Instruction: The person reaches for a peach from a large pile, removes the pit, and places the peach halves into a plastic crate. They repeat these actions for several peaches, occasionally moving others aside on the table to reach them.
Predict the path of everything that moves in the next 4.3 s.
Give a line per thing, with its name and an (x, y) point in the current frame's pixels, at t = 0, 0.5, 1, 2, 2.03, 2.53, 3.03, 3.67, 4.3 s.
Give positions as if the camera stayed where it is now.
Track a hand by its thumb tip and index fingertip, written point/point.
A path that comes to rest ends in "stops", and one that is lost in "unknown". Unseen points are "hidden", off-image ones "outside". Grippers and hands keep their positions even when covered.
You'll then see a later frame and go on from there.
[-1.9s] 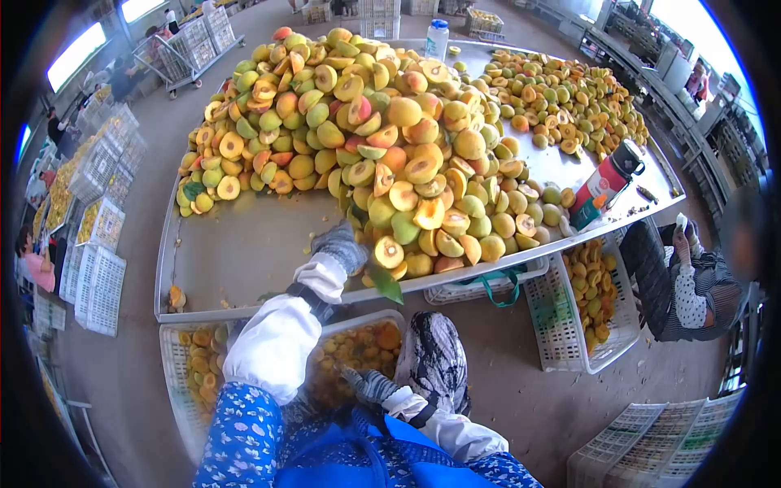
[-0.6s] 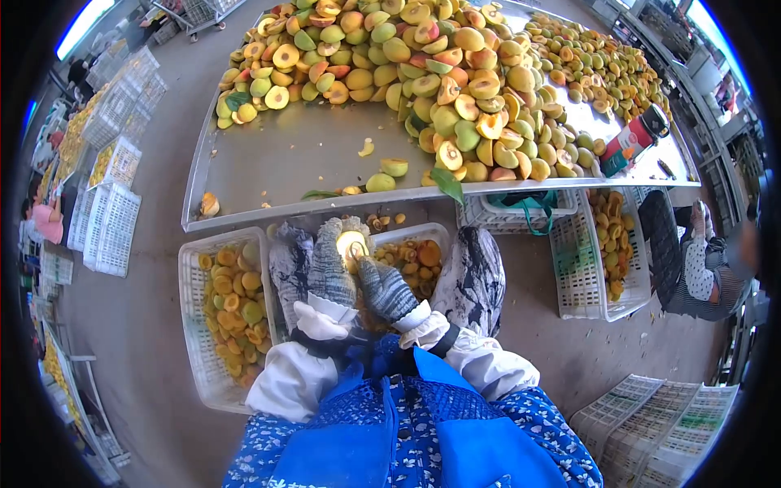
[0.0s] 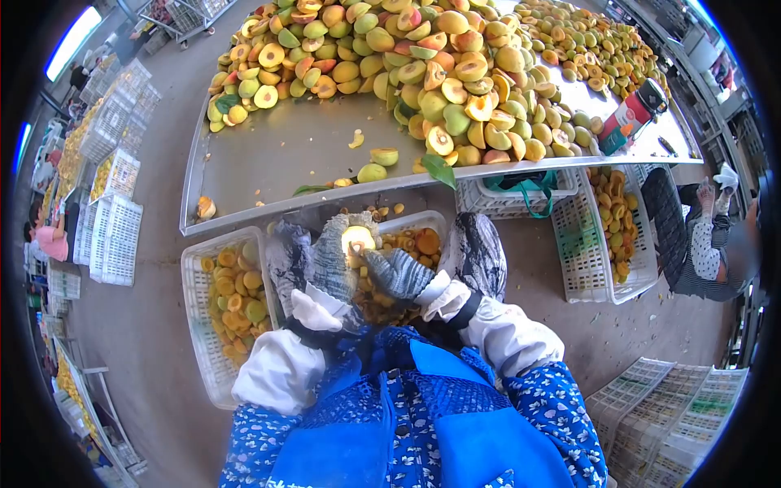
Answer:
small pitting knife: (360, 250) (354, 266) (349, 279) (353, 254) (353, 253) (356, 239) (345, 264) (351, 263) (355, 254)
yellow peach half: (356, 240) (357, 248) (266, 273) hidden hidden hidden hidden hidden hidden
yellow-green peach half: (384, 156) (384, 156) (384, 156) (324, 192) (319, 201) (324, 240) (335, 256) (346, 257) (344, 247)
left hand: (340, 229)/(356, 222) (356, 244)/(363, 229) (262, 265)/(255, 253) (340, 205)/(332, 175) (336, 216)/(327, 183) (338, 264)/(321, 226) (322, 271)/(312, 239) (321, 243)/(328, 234) (333, 242)/(337, 227)
right hand: (372, 272)/(357, 248) (371, 274)/(355, 260) (357, 308)/(352, 311) (371, 297)/(382, 300) (373, 291)/(382, 296) (346, 244)/(340, 253) (348, 275)/(351, 276) (359, 282)/(346, 270) (362, 271)/(359, 261)

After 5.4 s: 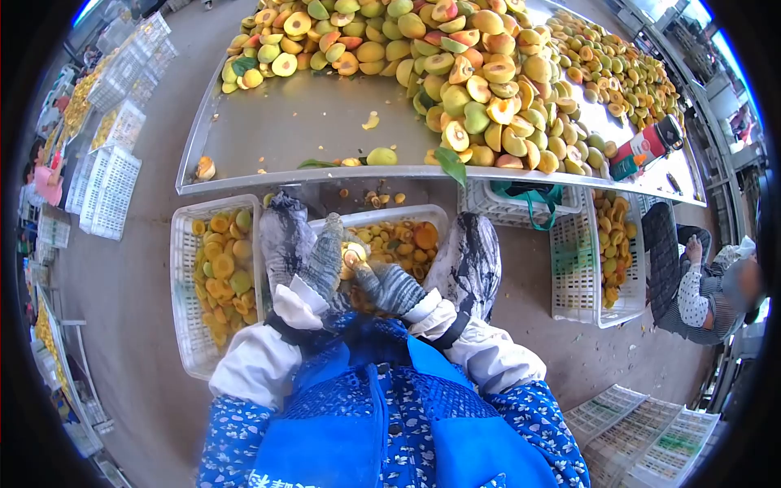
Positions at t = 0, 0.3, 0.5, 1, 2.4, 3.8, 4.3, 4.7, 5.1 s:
small pitting knife: (360, 265) hidden hidden hidden (342, 254) (370, 288) (378, 270) (385, 228) (334, 209)
yellow-green peach half: (353, 256) (352, 271) (345, 262) (347, 245) (317, 264) hidden hidden hidden hidden
green peach half: (382, 157) (382, 157) (382, 157) (382, 157) (382, 157) (382, 157) (352, 152) (321, 148) (329, 203)
left hand: (342, 238)/(343, 227) (347, 253)/(358, 237) (338, 254)/(351, 229) (324, 221)/(331, 220) (304, 263)/(312, 258) (197, 264)/(187, 264) (401, 158)/(384, 140) (301, 123)/(335, 135) (314, 203)/(317, 190)
right hand: (359, 277)/(356, 275) (362, 282)/(366, 278) (356, 276)/(358, 272) (354, 283)/(342, 260) (333, 275)/(335, 256) (362, 293)/(367, 278) (370, 278)/(380, 271) (384, 237)/(382, 230) (344, 236)/(339, 219)

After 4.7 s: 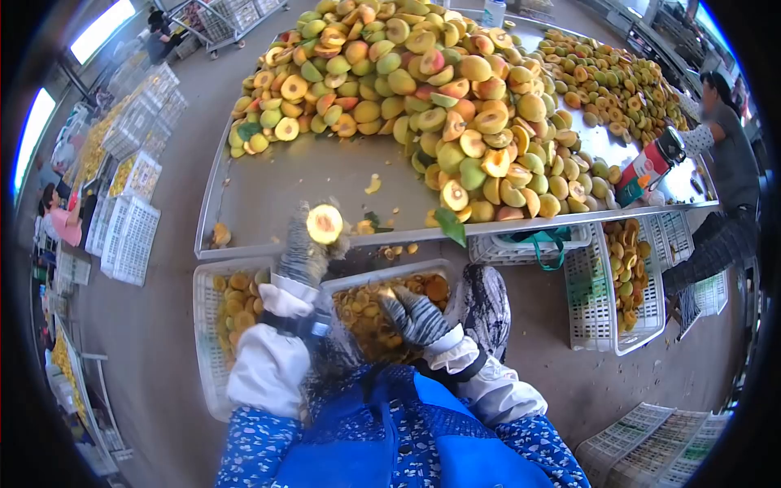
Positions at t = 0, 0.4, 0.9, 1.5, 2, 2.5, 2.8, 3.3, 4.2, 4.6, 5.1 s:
small pitting knife: (388, 295) (340, 281) (352, 301) (353, 324) (355, 345) hidden hidden hidden hidden hidden hidden
green peach half: (323, 223) (334, 275) (344, 293) (341, 307) (301, 300) hidden hidden hidden hidden hidden hidden
pale yellow peach half: hidden hidden hidden hidden hidden hidden (434, 153) (372, 247) (340, 300) (351, 297) (358, 291)
left hand: (301, 205)/(334, 211) (320, 279)/(323, 264) (338, 292)/(338, 273) (327, 318)/(318, 291) (290, 318)/(285, 283) (441, 168)/(418, 139) (446, 156)/(424, 145) (349, 255)/(358, 236) (339, 317)/(327, 277) (339, 295)/(341, 277) (340, 279)/(355, 275)
right hand: (388, 304)/(386, 296) (351, 305)/(345, 289) (353, 312)/(361, 308) (371, 335)/(348, 315) (361, 330)/(353, 348) (379, 324)/(379, 331) (394, 313)/(390, 317) (371, 267)/(366, 252) (359, 319)/(370, 311) (364, 317)/(364, 313) (368, 328)/(360, 303)

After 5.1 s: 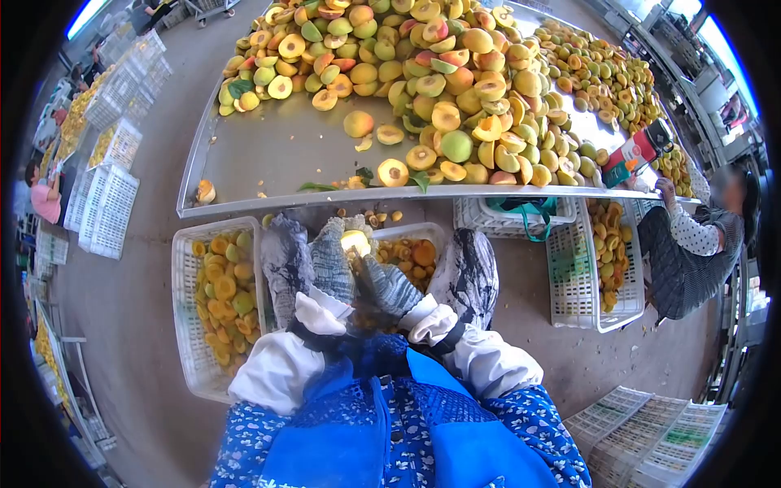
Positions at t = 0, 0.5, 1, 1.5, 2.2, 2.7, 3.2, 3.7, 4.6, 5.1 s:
small pitting knife: hidden hidden hidden hidden (359, 298) (371, 272) (328, 292) (344, 267) (360, 276) hidden
pale yellow peach half: (355, 243) (350, 250) (342, 267) (337, 273) (221, 233) hidden hidden hidden hidden hidden
orange blushed peach half: (359, 123) (359, 123) (359, 123) (359, 123) (359, 123) (357, 123) (300, 246) (331, 270) (341, 276) (347, 270)
left hand: (337, 229)/(352, 226) (333, 234)/(349, 232) (323, 258)/(331, 249) (321, 279)/(331, 260) (231, 234)/(213, 217) (362, 130)/(357, 113) (301, 272)/(302, 239) (332, 278)/(322, 253) (323, 248)/(338, 252) (328, 252)/(338, 253)
right hand: (363, 284)/(355, 257) (369, 284)/(352, 261) (354, 300)/(343, 286) (347, 306)/(332, 290) (365, 303)/(364, 305) (379, 276)/(375, 281) (346, 318)/(330, 296) (354, 296)/(343, 273) (350, 308)/(344, 281) (357, 307)/(346, 285)

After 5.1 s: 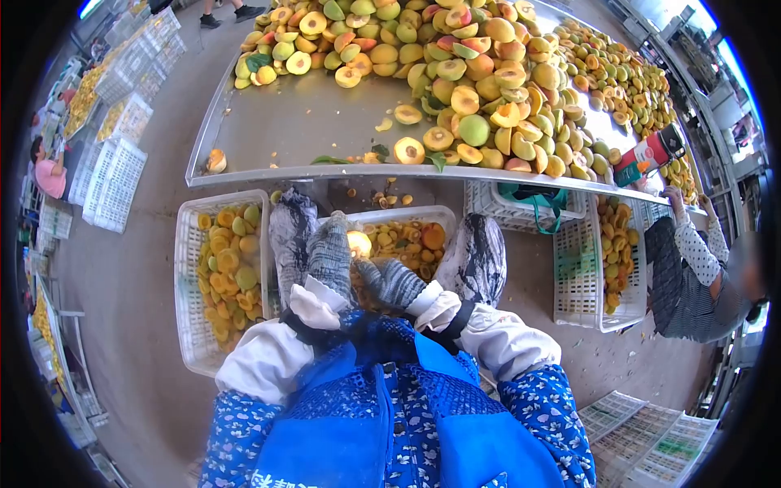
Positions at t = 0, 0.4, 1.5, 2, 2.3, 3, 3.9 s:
small pitting knife: hidden hidden (363, 280) (378, 249) (382, 253) (360, 260) hidden
orange-fleshed peach half: (409, 151) (409, 151) (409, 151) (386, 136) (305, 207) (335, 239) (360, 258)
left hand: (339, 224)/(349, 226) (342, 214)/(358, 218) (353, 143)/(336, 120) (395, 131)/(386, 119) (289, 200)/(310, 191) (336, 257)/(312, 223) (343, 236)/(342, 217)
right hand: (365, 284)/(355, 260) (365, 272)/(356, 256) (369, 281)/(373, 289) (385, 258)/(389, 262) (384, 260)/(381, 272) (368, 282)/(355, 274) (365, 277)/(368, 284)

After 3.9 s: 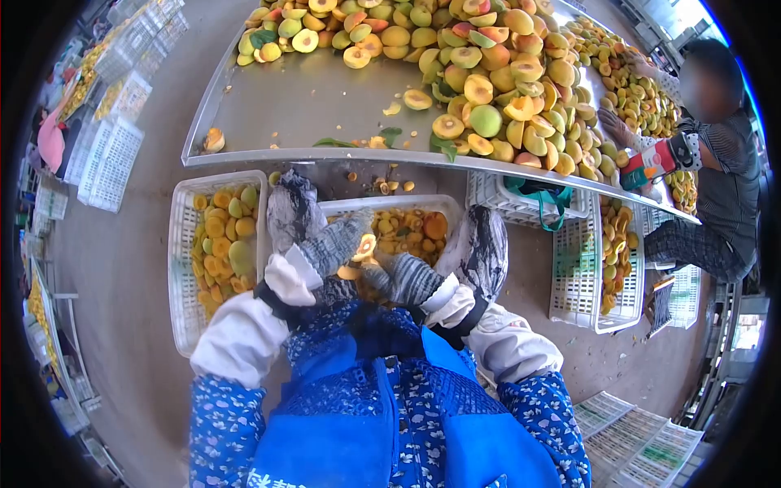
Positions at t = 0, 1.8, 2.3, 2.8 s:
orange-fleshed peach half: (362, 248) hidden (386, 234) (368, 228)
right hand: (368, 268)/(369, 274) (385, 275)/(382, 265) (377, 247)/(364, 243) (393, 252)/(383, 238)

